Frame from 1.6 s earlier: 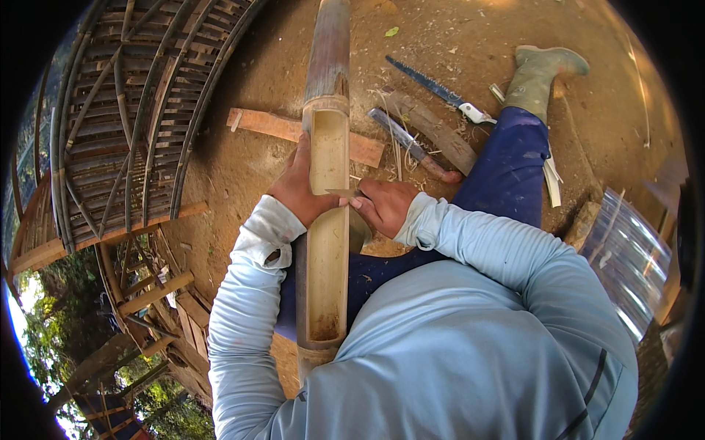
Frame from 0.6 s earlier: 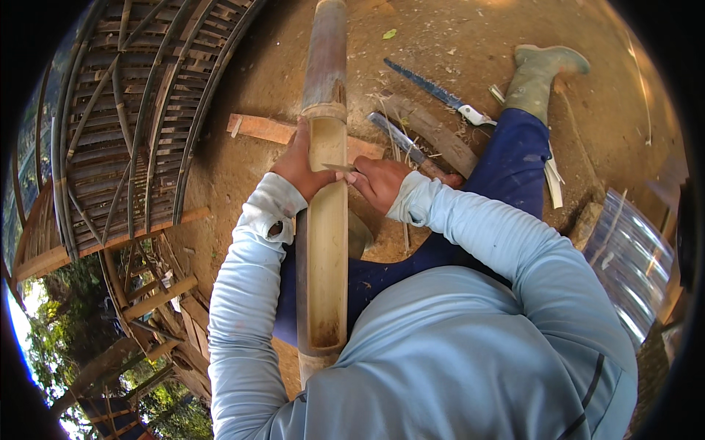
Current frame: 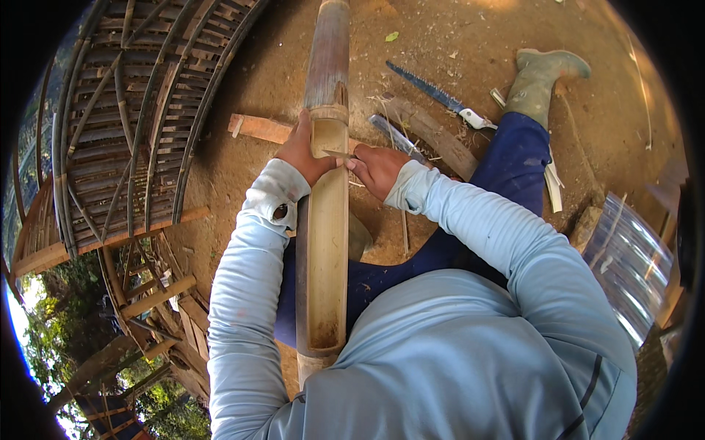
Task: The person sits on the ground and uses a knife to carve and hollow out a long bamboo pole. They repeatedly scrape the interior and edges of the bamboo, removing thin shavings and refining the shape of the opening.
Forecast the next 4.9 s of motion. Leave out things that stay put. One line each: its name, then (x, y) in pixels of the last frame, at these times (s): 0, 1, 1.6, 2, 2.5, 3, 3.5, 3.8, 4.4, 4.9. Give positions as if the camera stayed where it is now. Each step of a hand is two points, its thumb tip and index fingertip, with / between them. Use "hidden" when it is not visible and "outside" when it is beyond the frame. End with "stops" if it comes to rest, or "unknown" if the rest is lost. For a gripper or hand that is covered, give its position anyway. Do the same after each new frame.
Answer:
long bamboo pole with carved opening: (328, 181) (328, 174) (329, 174) (331, 179) (331, 178) (333, 169) (334, 166) (332, 185) stops
small carving knife: (348, 156) (350, 141) (362, 210) (355, 208) (353, 197) (353, 184) (354, 179) (353, 160) (353, 146) (351, 134)
left hand: (341, 161)/(300, 107) (343, 142)/(301, 95) (340, 221)/(304, 153) (342, 219)/(308, 145) (341, 206)/(307, 131) (341, 195)/(308, 125) (340, 188)/(310, 119) (342, 169)/(312, 102) (347, 154)/(318, 90) (345, 143)/(320, 82)
right hand: (348, 164)/(364, 165) (349, 146)/(364, 146) (369, 222)/(372, 203) (359, 216)/(378, 210) (358, 206)/(378, 201) (356, 194)/(377, 191) (358, 186)/(376, 182) (357, 165)/(374, 165) (355, 149)/(373, 152) (351, 136)/(374, 141)

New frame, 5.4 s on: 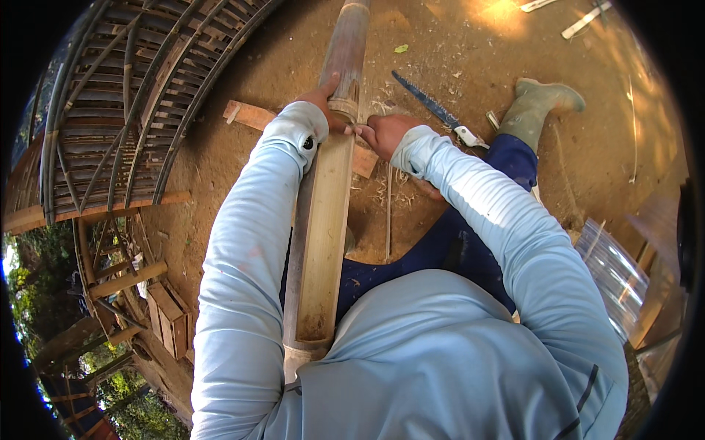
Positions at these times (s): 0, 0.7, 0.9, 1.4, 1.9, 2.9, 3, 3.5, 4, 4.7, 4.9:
long bamboo pole with carved opening: (331, 173) (332, 169) (335, 171) (340, 172) (335, 196) (333, 207) (333, 208) (337, 203) (340, 198) (350, 181) (350, 181)
small carving knife: (357, 126) (389, 177) (371, 189) (363, 202) (362, 176) (355, 191) (356, 188) (356, 182) (357, 172) (363, 133) (364, 131)
right hand: (356, 128)/(377, 134) (394, 185)/(395, 182) (382, 201)/(384, 190) (370, 208)/(379, 200) (369, 183)/(377, 176) (363, 199)/(371, 190) (362, 195)/(371, 188) (361, 188)/(370, 180) (361, 179)/(370, 170) (366, 138)/(376, 131) (366, 134)/(375, 126)

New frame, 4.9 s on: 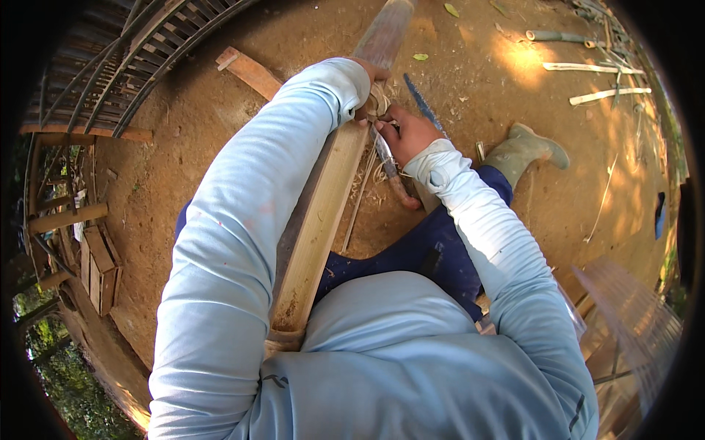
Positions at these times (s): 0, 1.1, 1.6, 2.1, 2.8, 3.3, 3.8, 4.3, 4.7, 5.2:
long bamboo pole with carved opening: (342, 165) (332, 160) (339, 157) (334, 155) (338, 155) (338, 150) (334, 144) (337, 154) (333, 159) (328, 163)
small carving knife: (376, 120) (408, 100) (406, 103) (410, 94) (414, 167) (383, 175) (367, 188) (351, 192) (355, 182) (367, 155)
left hand: (354, 123)/(391, 74) (318, 169)/(304, 99) (322, 167)/(310, 99) (322, 163)/(308, 97) (332, 171)/(313, 100) (315, 171)/(310, 109) (317, 174)/(312, 114) (329, 200)/(340, 102) unknown
right hand: (379, 123)/(387, 119) (384, 110)/(386, 117) (386, 120)/(384, 120) (388, 112)/(386, 111) (405, 176)/(406, 176) (386, 182)/(386, 180) (376, 203)/(383, 184) (360, 206)/(371, 196) (362, 196)/(373, 189) (371, 164)/(382, 162)

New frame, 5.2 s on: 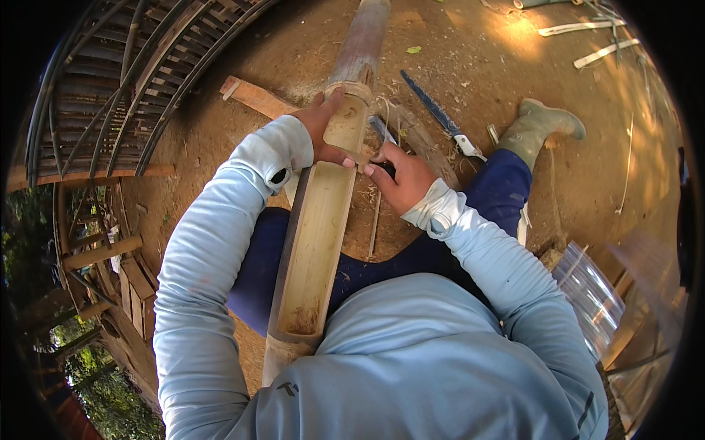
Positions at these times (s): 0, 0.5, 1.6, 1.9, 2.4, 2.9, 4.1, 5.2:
long bamboo pole with carved opening: (332, 176) (334, 161) (332, 154) (342, 150) (328, 205) (337, 141) (335, 148) (329, 156)
small carving knife: (366, 162) (372, 140) (409, 126) (383, 89) (417, 160) (383, 151) (352, 169) (366, 129)
left hand: (348, 167)/(335, 90) (354, 142)/(341, 73) (345, 189)/(321, 102) (358, 182)/(334, 97) (373, 197)/(361, 119) (345, 227)/(344, 155) (345, 179)/(329, 90) (354, 135)/(332, 68)
right hand: (370, 170)/(382, 166) (372, 145)/(384, 144) (385, 129)/(393, 140) (361, 100)/(375, 107) (399, 165)/(407, 162) (389, 161)/(392, 163) (357, 181)/(371, 169) (361, 134)/(377, 129)

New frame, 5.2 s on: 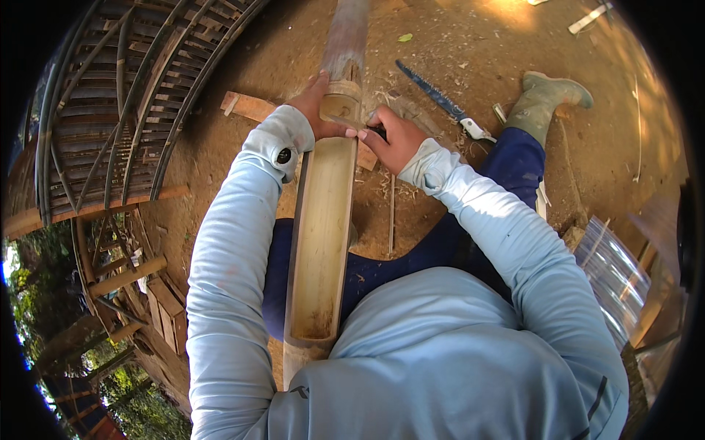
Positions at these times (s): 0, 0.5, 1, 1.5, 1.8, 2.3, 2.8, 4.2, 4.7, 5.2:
long bamboo pole with carved opening: (332, 159) (334, 155) (329, 165) (338, 167) (343, 168) (346, 157) (352, 174) (351, 169) (353, 164) (355, 157)
small carving knife: (363, 128) (368, 109) (392, 144) (371, 165) (379, 166) (371, 184) (375, 153) (368, 142) (370, 129) (370, 112)
left hand: (353, 135)/(321, 71) (358, 116)/(322, 64) (337, 212)/(294, 129) (355, 192)/(309, 141) (360, 204)/(309, 146) (352, 191)/(314, 106) (358, 163)/(326, 78) (353, 154)/(340, 69) (349, 141)/(349, 62) (350, 127)/(358, 58)
right hand: (359, 134)/(375, 126) (362, 116)/(377, 108) (395, 148)/(399, 141) (381, 179)/(384, 163) (389, 178)/(390, 167) (377, 193)/(378, 179) (378, 160)/(385, 153) (370, 149)/(378, 140) (370, 136)/(378, 127) (369, 120)/(378, 114)

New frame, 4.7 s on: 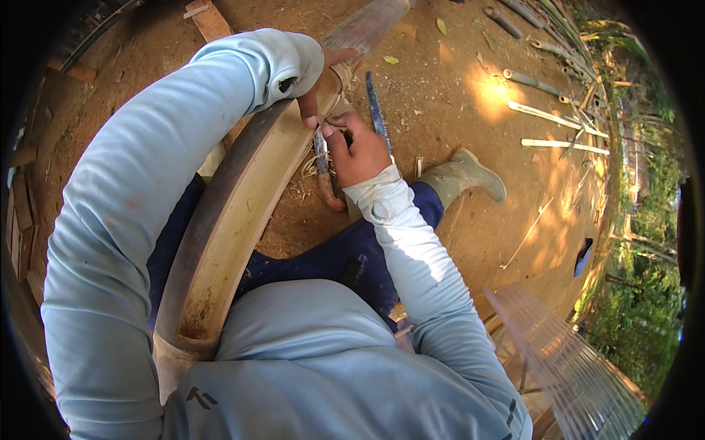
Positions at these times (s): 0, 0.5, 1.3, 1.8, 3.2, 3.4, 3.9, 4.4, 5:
long bamboo pole with carved opening: (284, 143) (287, 137) (299, 121) (249, 200) (329, 57) (329, 55) (338, 57) (343, 61) (336, 57)
small carving knife: (328, 122) (338, 106) (375, 128) (351, 137) (311, 172) stops
left hand: (298, 120)/(352, 50) (307, 107)/(360, 52) (291, 155)/(317, 59) (320, 178)/(328, 92) (311, 135)/(301, 84) (311, 137)/(300, 83) (324, 157)/(301, 93) (301, 159)/(280, 119) (261, 145)/(255, 135)
right hand: (326, 129)/(335, 125) (334, 113)/(341, 112) (355, 128)/(348, 137) (335, 139)/(328, 151) (296, 175)/(298, 181) stops

